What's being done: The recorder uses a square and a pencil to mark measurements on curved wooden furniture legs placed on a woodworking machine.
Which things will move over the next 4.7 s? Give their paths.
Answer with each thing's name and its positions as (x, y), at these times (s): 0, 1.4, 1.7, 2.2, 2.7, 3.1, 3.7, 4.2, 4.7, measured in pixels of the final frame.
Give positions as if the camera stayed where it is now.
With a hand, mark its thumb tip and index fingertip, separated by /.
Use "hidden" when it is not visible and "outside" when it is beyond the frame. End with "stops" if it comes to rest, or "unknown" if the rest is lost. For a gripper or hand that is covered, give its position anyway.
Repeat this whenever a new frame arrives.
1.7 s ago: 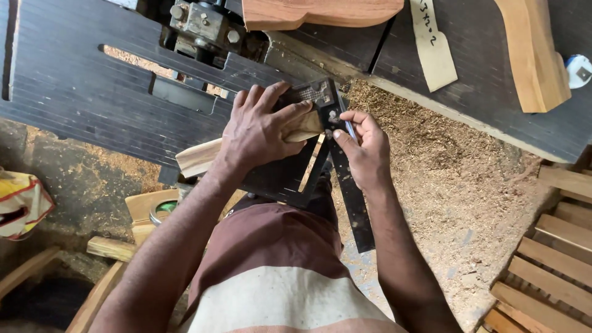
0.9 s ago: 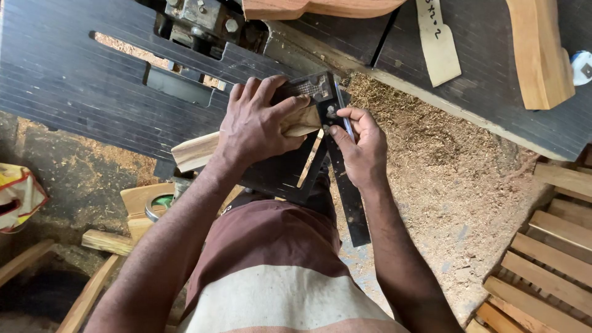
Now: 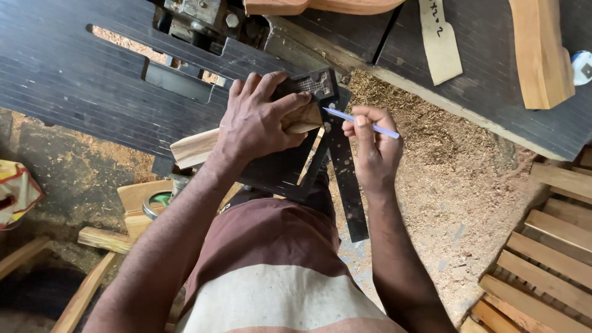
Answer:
black metal try square: (338, 139) (337, 133) (336, 131) (539, 176) (534, 237) (538, 241) (459, 131) (357, 103) (355, 99)
light purple pencil: (362, 123) (358, 126) (346, 119) (540, 195) (535, 251) (545, 251) (468, 139) (368, 95) (366, 65)
pale cream curved wooden leg: (246, 134) (245, 129) (242, 130) outside outside stops
golden brown curved wooden leg: (538, 35) (538, 35) (538, 35) (538, 35) (538, 43) (579, 25) (276, 123) (266, 114) (266, 113)
left hand: (302, 137)/(305, 97) (300, 137)/(305, 94) (288, 137)/(299, 96) outside (564, 30)/(502, 2) (573, 23)/outside (287, 132)/(300, 103) (311, 115)/(314, 54) (309, 111)/(313, 64)
right hand: (364, 118)/(355, 114) (357, 126)/(350, 123) (335, 150)/(344, 139) (503, 194)/(534, 192) (509, 248)/(532, 245) (516, 248)/(538, 245) (436, 153)/(461, 139) (353, 122)/(360, 97) (352, 78)/(359, 60)

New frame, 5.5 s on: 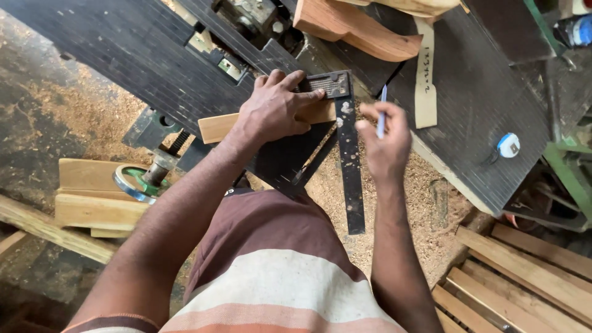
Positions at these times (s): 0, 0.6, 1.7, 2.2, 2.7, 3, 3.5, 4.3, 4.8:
black metal try square: (348, 132) (346, 128) (345, 128) (346, 134) (415, 147) (417, 177) (360, 148) (337, 143) (338, 142)
light purple pencil: (382, 112) (349, 141) (344, 126) (348, 156) (429, 147) (431, 178) (372, 143) (353, 134) (352, 133)
golden brown curved wooden leg: (267, 120) (268, 120) (269, 121) (267, 124) (262, 120) (248, 99) (253, 121) stops
left hand: (306, 131)/(322, 93) (306, 130)/(321, 92) (306, 130)/(321, 92) (305, 131)/(322, 94) (278, 138)/(295, 115) (276, 127)/(285, 86) (276, 114)/(270, 83) (300, 138)/(326, 96) (302, 140)/(324, 97)
right hand: (362, 122)/(371, 107) (342, 137)/(344, 128) (341, 125)/(342, 116) (342, 146)/(344, 136) (398, 156)/(417, 143) (402, 186)/(426, 177) (349, 154)/(371, 140) (340, 130)/(348, 119) (338, 131)/(347, 121)

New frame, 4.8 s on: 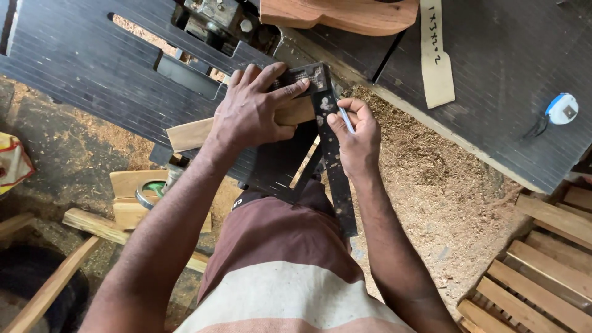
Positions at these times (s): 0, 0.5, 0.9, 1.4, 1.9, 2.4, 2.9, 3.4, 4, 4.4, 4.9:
black metal try square: (329, 128) (328, 128) (327, 127) (322, 126) (324, 127) (327, 126) (481, 136) (375, 124) (409, 186) (412, 191) (306, 165)
light purple pencil: (344, 116) (343, 116) (356, 119) (329, 123) (335, 138) (321, 144) (487, 133) (439, 153) (384, 190) (386, 194) (329, 171)
golden brown curved wooden leg: (241, 124) (241, 125) (241, 124) (238, 124) (238, 124) (237, 122) (239, 141) (249, 158) (244, 157) (253, 158) (249, 159)
left hand: (291, 133)/(305, 84) (290, 132)/(302, 85) (290, 131)/(302, 83) (288, 131)/(301, 84) (287, 132)/(301, 84) (286, 130)/(300, 81) (297, 146)/(289, 102) (316, 157)/(317, 125) (352, 236)/(366, 210) (283, 173)/(286, 129) (300, 147)/(292, 99)
right hand: (328, 116)/(338, 104) (327, 116)/(337, 104) (352, 120)/(350, 110) (323, 124)/(324, 113) (329, 133)/(329, 128) (313, 153)/(317, 143) (455, 145)/(481, 130) (446, 168)/(456, 162) (417, 207)/(379, 185) (384, 211)/(374, 206) (291, 187)/(316, 177)

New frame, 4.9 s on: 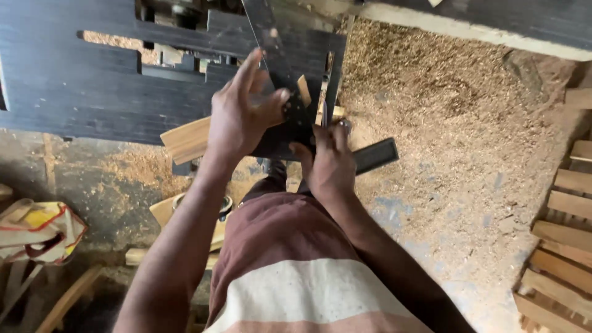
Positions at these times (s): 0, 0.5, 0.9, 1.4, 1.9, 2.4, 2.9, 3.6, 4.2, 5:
black metal try square: (299, 116) (300, 109) (297, 109) (295, 109) (294, 111) (290, 115) (287, 110) (288, 112) (288, 117) (291, 116)
light purple pencil: (326, 115) (328, 104) (325, 103) (322, 102) (320, 97) (315, 109) (313, 106) (312, 106) (313, 110) (310, 101)
golden brown curved wooden leg: (233, 125) (233, 117) (229, 117) (229, 116) (228, 119) (211, 104) (205, 89) (207, 95) (213, 112) (226, 127)
left hand: (285, 98)/(256, 50) (295, 83)/(273, 32) (292, 82)/(270, 31) (292, 82)/(269, 32) (291, 89)/(269, 42) (286, 96)/(265, 50) (284, 92)/(262, 52) (282, 93)/(265, 54) (283, 95)/(265, 54) (285, 91)/(264, 49)
right hand: (293, 145)/(316, 126) (294, 137)/(316, 117) (291, 137)/(316, 119) (290, 137)/(315, 117) (299, 124)/(308, 111) (301, 129)/(305, 120) (299, 128)/(303, 118) (299, 128)/(304, 117) (298, 128)/(304, 121) (298, 124)/(301, 113)

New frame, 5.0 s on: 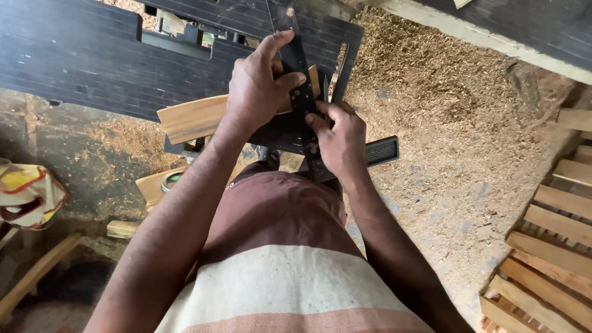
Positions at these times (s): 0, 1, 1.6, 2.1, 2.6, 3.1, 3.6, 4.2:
black metal try square: (303, 106) (303, 104) (299, 101) (296, 101) (297, 108) (302, 114) (302, 116) (397, 109)
light purple pencil: (326, 94) (328, 99) (326, 99) (323, 98) (355, 101) (331, 99) (341, 123) (403, 146)
left hand: (301, 79)/(286, 32) (301, 78)/(287, 33) (292, 76)/(279, 32) (292, 77)/(279, 33) (295, 82)/(284, 38) (300, 86)/(286, 41) (299, 85)/(286, 40) (282, 106)/(257, 50)
right hand: (310, 116)/(314, 105) (310, 117)/(317, 106) (309, 122)/(314, 112) (306, 121)/(311, 110) (344, 108)/(351, 88) (327, 100)/(323, 87) (325, 117)/(323, 111) (364, 142)/(396, 130)

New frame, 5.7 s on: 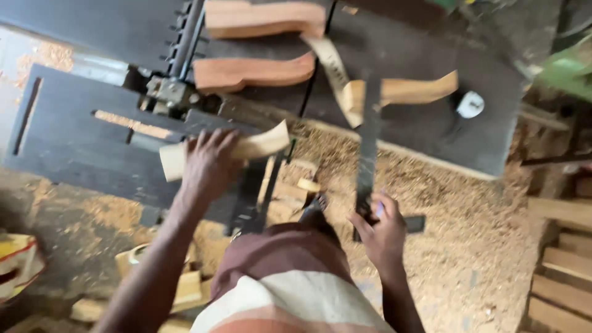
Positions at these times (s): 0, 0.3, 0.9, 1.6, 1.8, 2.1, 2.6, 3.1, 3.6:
black metal try square: (366, 180) (263, 188) (235, 191) stops
light purple pencil: (379, 209) (284, 209) (247, 218) (252, 217) (260, 200) (259, 190) stops
pale cream curved wooden leg: (225, 152) (188, 199) (187, 195) (185, 195) (185, 197) (183, 195) (176, 190) stops
left hand: (243, 165)/(237, 131) (210, 212)/(198, 177) (228, 167)/(214, 136) (227, 165)/(212, 136) (228, 167)/(212, 139) (226, 166)/(207, 136) stops
right hand: (349, 216)/(376, 198) (259, 226)/(279, 204) (228, 230)/(250, 206) (229, 228)/(252, 207) (238, 207)/(252, 199) (250, 198)/(249, 189) stops

